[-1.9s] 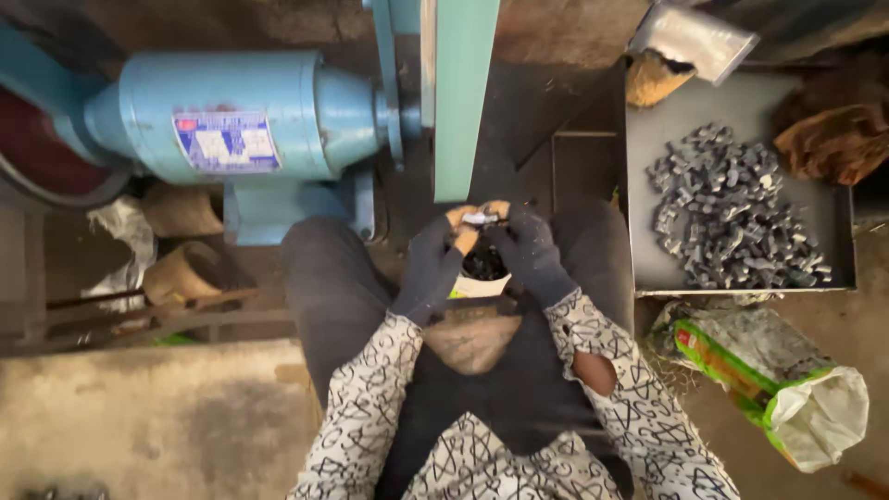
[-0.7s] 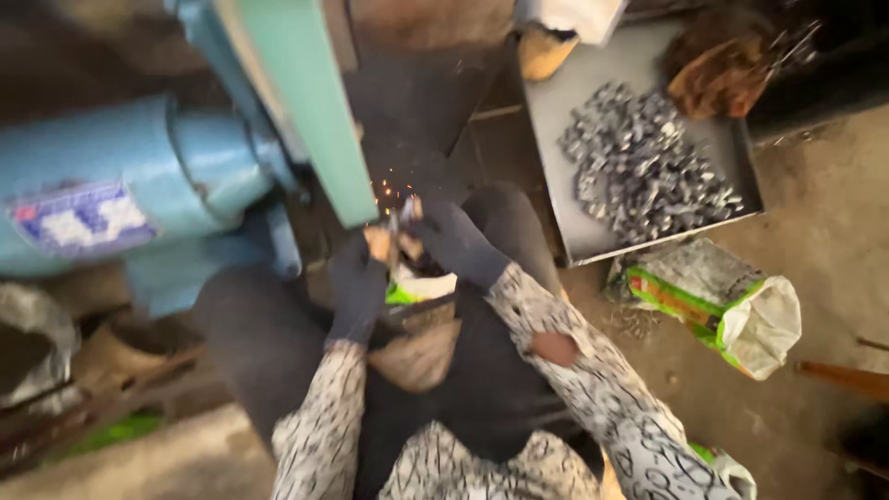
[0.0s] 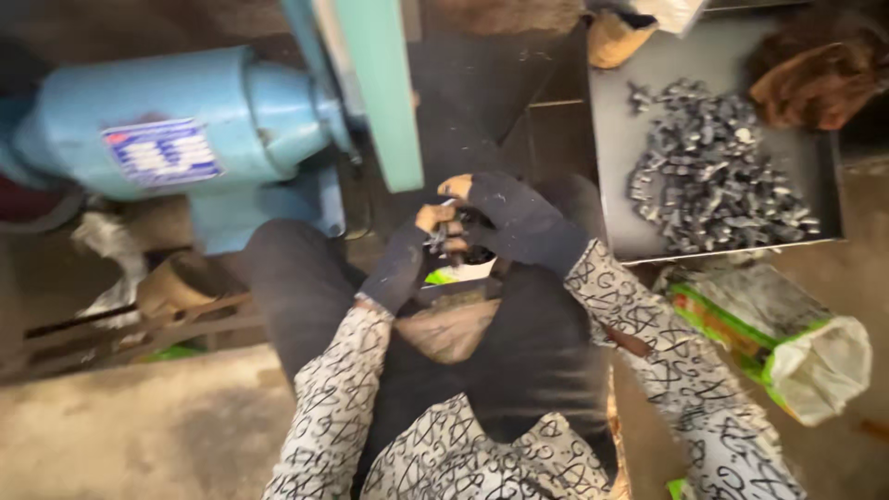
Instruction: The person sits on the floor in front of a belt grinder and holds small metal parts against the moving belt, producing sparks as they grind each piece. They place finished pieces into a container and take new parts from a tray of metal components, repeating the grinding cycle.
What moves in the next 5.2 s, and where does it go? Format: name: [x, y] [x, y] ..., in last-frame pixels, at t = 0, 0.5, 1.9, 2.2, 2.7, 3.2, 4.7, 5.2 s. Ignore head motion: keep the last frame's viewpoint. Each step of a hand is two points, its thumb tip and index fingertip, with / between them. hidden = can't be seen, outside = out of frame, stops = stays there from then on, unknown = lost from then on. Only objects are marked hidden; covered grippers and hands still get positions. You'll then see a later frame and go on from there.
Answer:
small metal part: [440, 233] [409, 226] [434, 199] [421, 207] [437, 198] [438, 207] hidden hidden
small metal part: hidden hidden hidden hidden hidden hidden [538, 139] [440, 213]
left hand: [446, 206]/[461, 208] [390, 206]/[408, 200] [421, 214]/[424, 202] [416, 210]/[425, 199] [415, 205]/[415, 190] [421, 216]/[419, 199] [458, 219]/[449, 202] [424, 214]/[435, 207]
right hand: [488, 214]/[474, 183] [406, 235]/[404, 243] [431, 219]/[424, 206] [430, 207]/[420, 208] [445, 206]/[439, 204] [440, 216]/[441, 200] [549, 150]/[546, 146] [442, 219]/[440, 203]

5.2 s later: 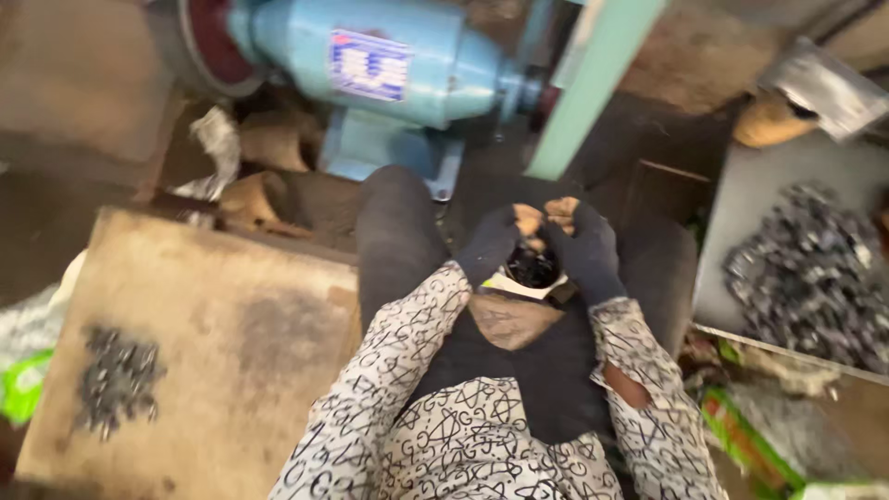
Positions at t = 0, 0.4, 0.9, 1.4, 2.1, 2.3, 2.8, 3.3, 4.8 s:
small metal part: [547, 219] [529, 219] [540, 204] [539, 205] [547, 212] [542, 211] [553, 210] [549, 217] hidden
left hand: [536, 213]/[546, 211] [529, 205]/[536, 200] [525, 208]/[531, 205] [526, 211]/[532, 202] [539, 214]/[543, 208] [532, 211]/[539, 208] [536, 211]/[534, 209] [534, 219]/[535, 213] [557, 275]/[549, 259]
right hand: [548, 224]/[550, 210] [517, 225]/[513, 233] [530, 220]/[530, 218] [539, 221]/[537, 217] [547, 221]/[548, 211] [550, 211]/[541, 206] [555, 218]/[551, 218] [555, 229]/[565, 207] [784, 224]/[812, 228]

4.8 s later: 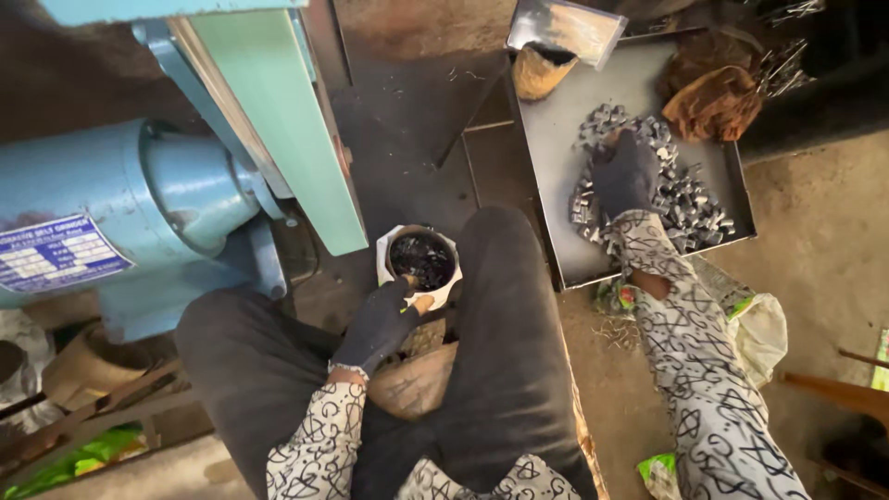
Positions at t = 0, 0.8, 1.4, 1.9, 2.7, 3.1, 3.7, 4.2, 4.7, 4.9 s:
small metal part: hidden [367, 269] [372, 266] [361, 247] [377, 243] [375, 240] [368, 248] [392, 237] [385, 254] [375, 245]
left hand: [425, 300]/[413, 282] [350, 259]/[359, 242] [354, 267]/[365, 247] [352, 261]/[363, 252] [365, 259]/[361, 253] [367, 255]/[361, 250] [352, 248]/[357, 237] [374, 248]/[371, 241] [365, 267]/[361, 250] [362, 254]/[366, 250]
right hand: [586, 154]/[607, 147] [367, 281]/[367, 289] [370, 279]/[369, 288] [362, 270]/[361, 272] [378, 258]/[372, 252] [384, 260]/[378, 256] [377, 253]/[373, 255] [396, 250]/[390, 248] [385, 261]/[380, 261] [379, 251]/[373, 258]

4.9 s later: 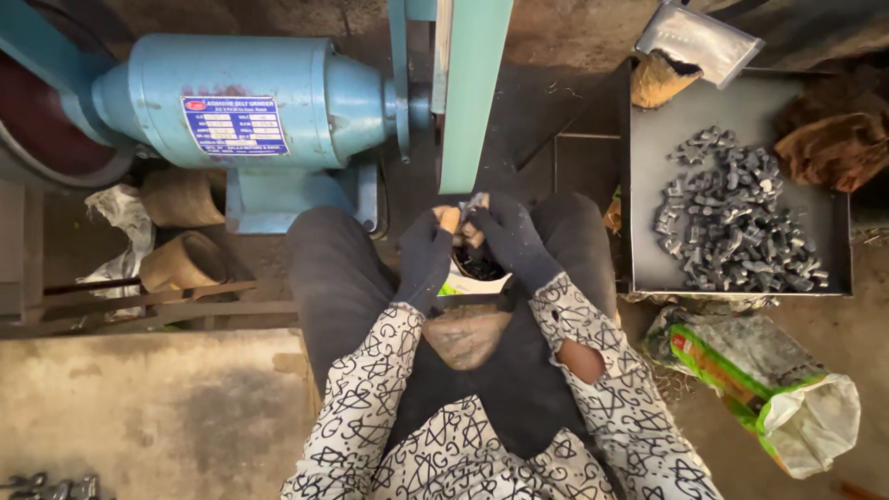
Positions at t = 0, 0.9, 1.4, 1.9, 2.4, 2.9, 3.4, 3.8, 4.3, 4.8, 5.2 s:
small metal part: hidden hidden hidden [442, 242] [458, 209] [424, 213] [184, 454] outside outside hidden hidden
left hand: [456, 213]/[459, 211] [493, 278]/[484, 274] [487, 262]/[476, 259] [441, 216]/[455, 212] [448, 212]/[456, 201] [413, 217]/[417, 207] [167, 447]/[175, 441] [185, 427]/[196, 421] [417, 376]/[427, 350] [533, 338]/[544, 326] [469, 266]/[460, 258]
right hand: [473, 213]/[464, 219] [626, 191]/[656, 171] [670, 171]/[676, 167] [475, 242]/[477, 236] [452, 229]/[445, 234] [460, 236]/[452, 239] [447, 261]/[441, 255] [443, 251]/[442, 235] [424, 326]/[422, 300] [560, 323]/[585, 295] [662, 258]/[724, 248]

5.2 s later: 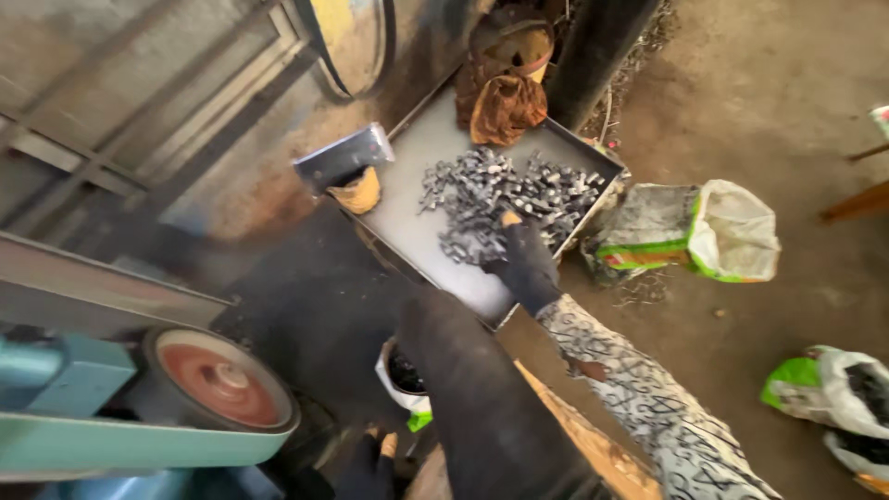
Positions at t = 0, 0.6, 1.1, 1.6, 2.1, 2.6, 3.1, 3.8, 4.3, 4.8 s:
small metal part: hidden hidden hidden [356, 346] [315, 470] [297, 429] [307, 420] [311, 407] [305, 433] [306, 415]
left hand: [387, 426]/[380, 421] [403, 434]/[385, 428] [396, 437]/[386, 428] [324, 435]/[357, 411] [276, 457]/[283, 435] [289, 452]/[297, 433] [301, 438]/[308, 426] [312, 431]/[314, 426] [302, 442]/[304, 423] [294, 431]/[304, 419]
right hand: [493, 272]/[518, 225] [536, 172]/[561, 167] [463, 257]/[463, 237] [370, 346]/[355, 337] [328, 482]/[329, 484] [303, 453]/[305, 453] [315, 436]/[326, 432] [323, 421]/[324, 415] [309, 428]/[306, 430] [318, 418]/[325, 415]

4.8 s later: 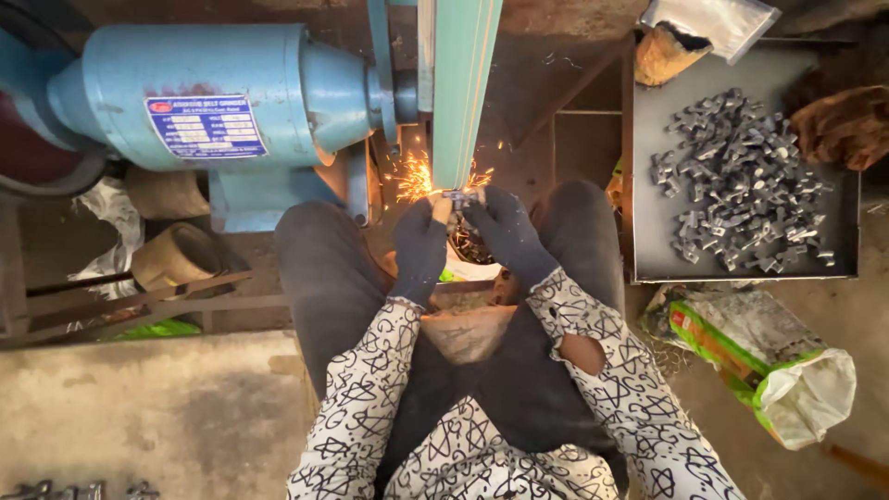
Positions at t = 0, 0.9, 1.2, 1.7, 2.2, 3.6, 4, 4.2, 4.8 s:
small metal part: [461, 197] [468, 199] [469, 199] [486, 204] hidden hidden hidden hidden hidden
left hand: [447, 199]/[453, 197] [449, 208]/[450, 195] [455, 205]/[455, 202] [473, 225]/[470, 226] [497, 254]/[488, 242] [446, 212]/[450, 207] [454, 214]/[449, 215] [453, 211]/[451, 216] [449, 211]/[460, 201]
right hand: [470, 208]/[470, 211] [468, 207]/[465, 213] [464, 201]/[464, 203] [531, 197]/[533, 190] [627, 167]/[639, 150] [457, 222]/[459, 222] [468, 214]/[464, 216] [473, 214]/[473, 215] [466, 211]/[456, 216]

